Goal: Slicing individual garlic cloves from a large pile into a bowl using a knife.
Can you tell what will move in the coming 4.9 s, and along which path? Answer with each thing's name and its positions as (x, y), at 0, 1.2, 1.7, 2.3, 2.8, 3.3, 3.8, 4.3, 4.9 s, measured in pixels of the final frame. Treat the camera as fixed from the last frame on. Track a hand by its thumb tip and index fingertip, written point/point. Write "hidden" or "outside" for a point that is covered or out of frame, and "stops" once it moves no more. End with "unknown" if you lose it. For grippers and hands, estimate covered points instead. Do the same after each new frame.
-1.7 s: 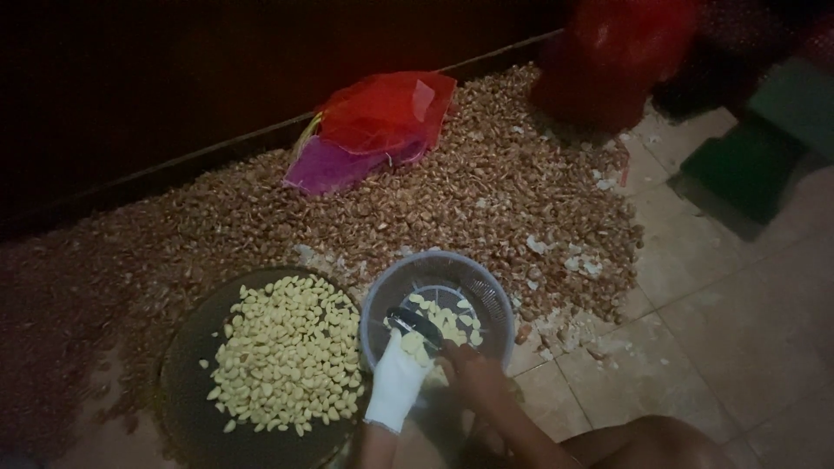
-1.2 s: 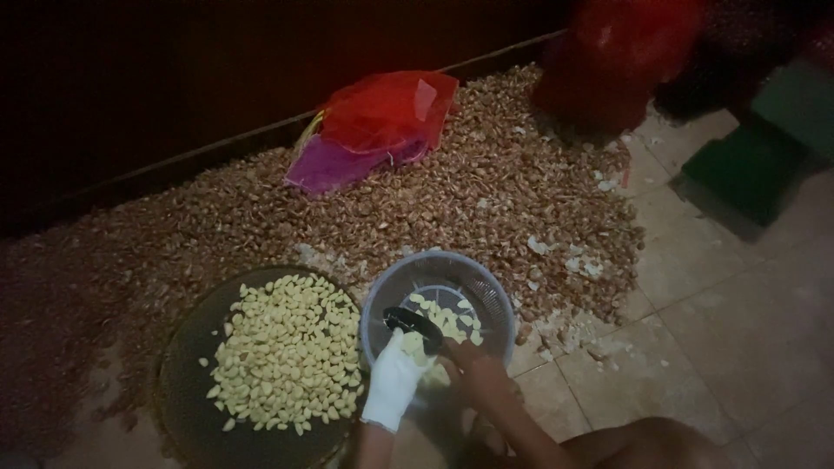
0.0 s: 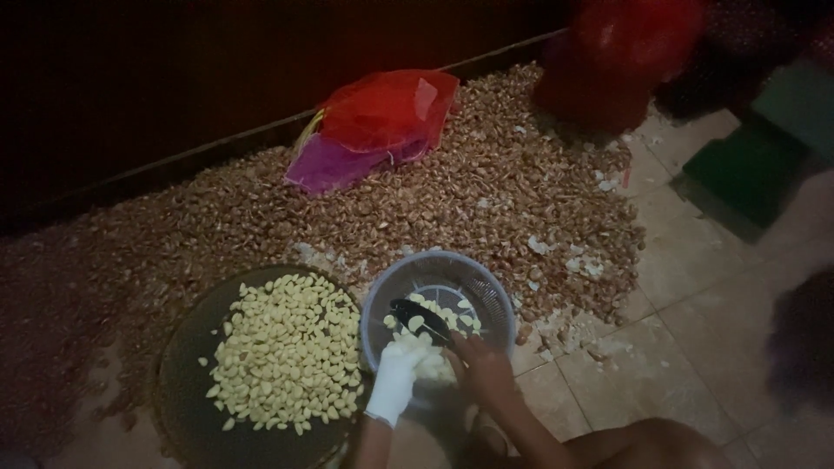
dark-bladed knife: (429, 322) (437, 327) (444, 313) (446, 305) (443, 306) (465, 302) stops
handful of peeled garlic cloves: (413, 340) (414, 333) (417, 345) (425, 344) (422, 344) (426, 341) (415, 346) (426, 344) (430, 348)
left hand: (424, 346)/(428, 339) (410, 334)/(412, 316) (423, 348)/(423, 326) (433, 367)/(434, 349) (430, 356)/(426, 334) (429, 355)/(426, 333) (417, 349)/(417, 336) (426, 354)/(435, 334) (434, 352)/(437, 338)

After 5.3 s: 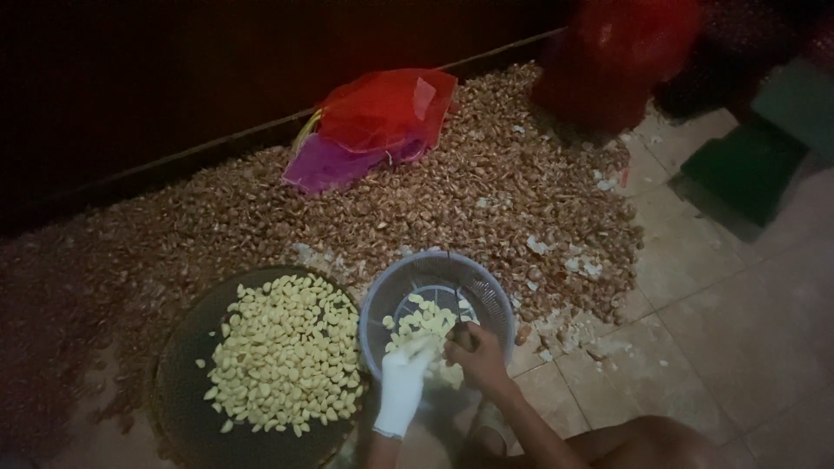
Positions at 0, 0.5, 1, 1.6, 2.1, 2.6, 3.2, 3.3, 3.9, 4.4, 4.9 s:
dark-bladed knife: (457, 300) (456, 300) (454, 300) (453, 300) (458, 299) (455, 298) (454, 313) (445, 320) (502, 318) (507, 318) (521, 321)
left hand: (430, 351)/(433, 337) (433, 350)/(435, 335) (426, 345)/(433, 335) (429, 344)/(436, 336) (432, 346)/(432, 333) (435, 350)/(437, 336) (425, 342)/(427, 330) (422, 343)/(426, 333) (458, 330)/(455, 319) (475, 328)/(474, 316) (480, 323)/(479, 311)
right hand: (448, 347)/(450, 338) (447, 348)/(448, 336) (445, 346)/(446, 334) (441, 348)/(443, 337) (446, 346)/(447, 334) (448, 347)/(445, 336) (468, 356)/(471, 348) (472, 367)/(471, 349) (518, 363)/(519, 346) (526, 370)/(527, 349) (542, 373)/(543, 351)

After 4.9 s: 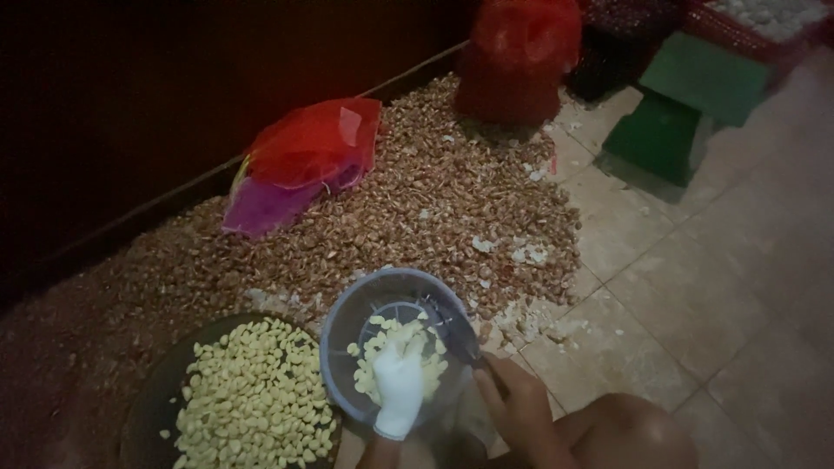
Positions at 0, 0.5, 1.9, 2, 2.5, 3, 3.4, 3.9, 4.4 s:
dark-bladed knife: (455, 334) (464, 338) (538, 325) (528, 324) (474, 319) (416, 317) (388, 323) (392, 327) (359, 343)
handful of peeled garlic cloves: hidden hidden hidden hidden hidden (333, 379) (361, 384) (365, 380) (357, 382)
left hand: (418, 343)/(416, 331) (436, 344)/(442, 335) (300, 412)/(286, 417) (306, 416)/(279, 412) (296, 432)/(284, 422) (341, 382)/(334, 364) (361, 391)/(359, 367) (372, 399)/(377, 378) (364, 390)/(372, 393)
right hand: (481, 381)/(481, 359) (486, 387)/(483, 363) (517, 350)/(512, 355) (496, 351)/(496, 361) (476, 349)/(480, 344) (416, 370)/(423, 349) (387, 389)/(398, 353) (393, 384)/(404, 350) (380, 391)/(381, 357)

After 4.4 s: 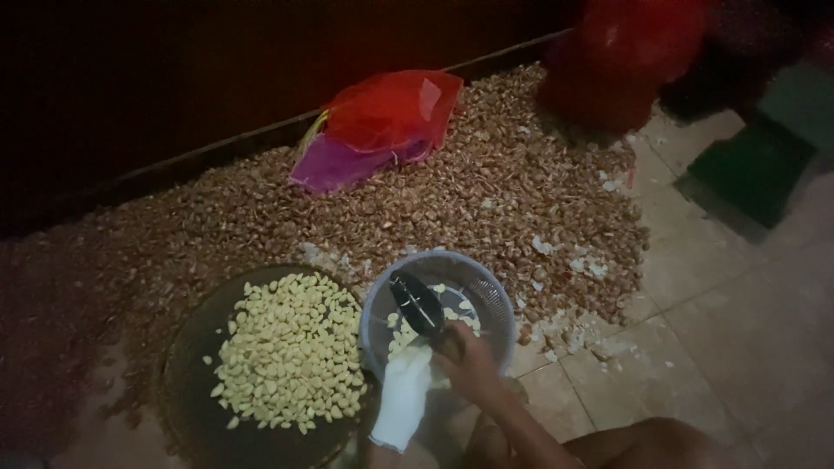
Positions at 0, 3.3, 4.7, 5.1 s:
dark-bladed knife: (422, 310) (427, 337) (449, 319) (446, 320)
left hand: (422, 355)/(430, 360) (401, 330)/(421, 311) (370, 355)/(366, 345) (306, 376)/(305, 367)
right hand: (436, 360)/(442, 328) (456, 373)/(454, 361) (469, 353)/(471, 331) (465, 354)/(468, 334)

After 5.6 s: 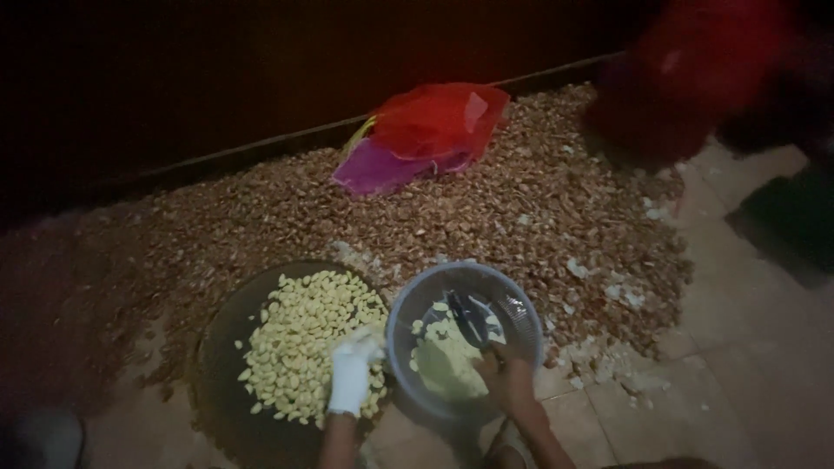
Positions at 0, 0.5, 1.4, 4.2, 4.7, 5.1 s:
dark-bladed knife: (469, 324) (459, 322) (447, 350) (458, 329) (453, 334) (464, 330)
handful of peeled garlic cloves: (367, 344) (432, 355) (429, 352) (441, 340) (439, 347) (443, 338)
left hand: (372, 342)/(373, 329) (446, 364)/(451, 352) (419, 347)/(432, 342) (449, 367)/(450, 353) (424, 345)/(444, 354) (444, 358)/(452, 353)
right hand: (478, 363)/(483, 356) (461, 371)/(465, 357) (469, 392)/(466, 373) (475, 370)/(475, 361) (475, 375)/(472, 362) (481, 369)/(484, 349)

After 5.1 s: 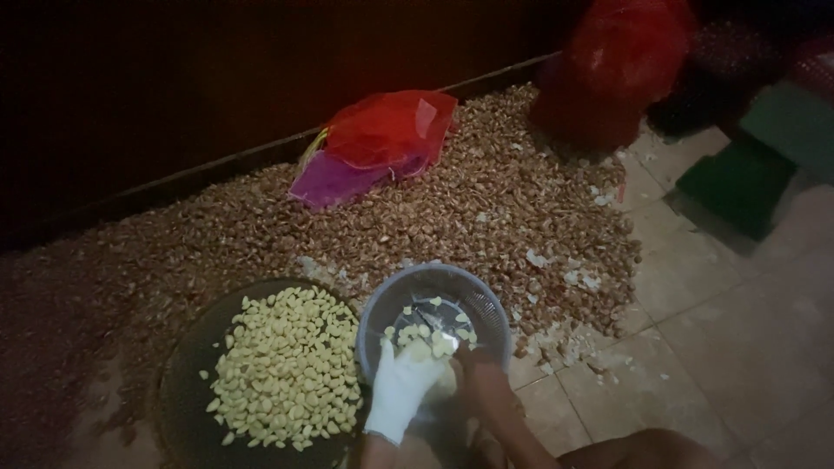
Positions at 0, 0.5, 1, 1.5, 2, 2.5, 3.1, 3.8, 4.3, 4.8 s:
dark-bladed knife: (438, 334) (438, 327) (434, 332) (440, 333) (442, 336) (441, 334) (432, 335) (415, 359) (428, 337) (431, 334)
handful of peeled garlic cloves: hidden hidden hidden hidden hidden hidden (379, 351) (393, 360) (415, 346) (414, 345)
left hand: (420, 364)/(428, 358) (423, 360)/(418, 330) (431, 375)/(430, 343) (316, 377)/(312, 367) (332, 380)/(329, 380) (330, 384)/(328, 385) (377, 342)/(381, 330) (368, 341)/(387, 337) (432, 366)/(420, 350) (422, 361)/(425, 350)
right hand: (457, 370)/(459, 351) (460, 368)/(461, 349) (458, 369)/(456, 343) (460, 367)/(462, 345) (460, 369)/(465, 347) (458, 369)/(463, 356) (450, 369)/(451, 360) (439, 399)/(436, 381) (445, 378)/(446, 363) (448, 372)/(447, 357)

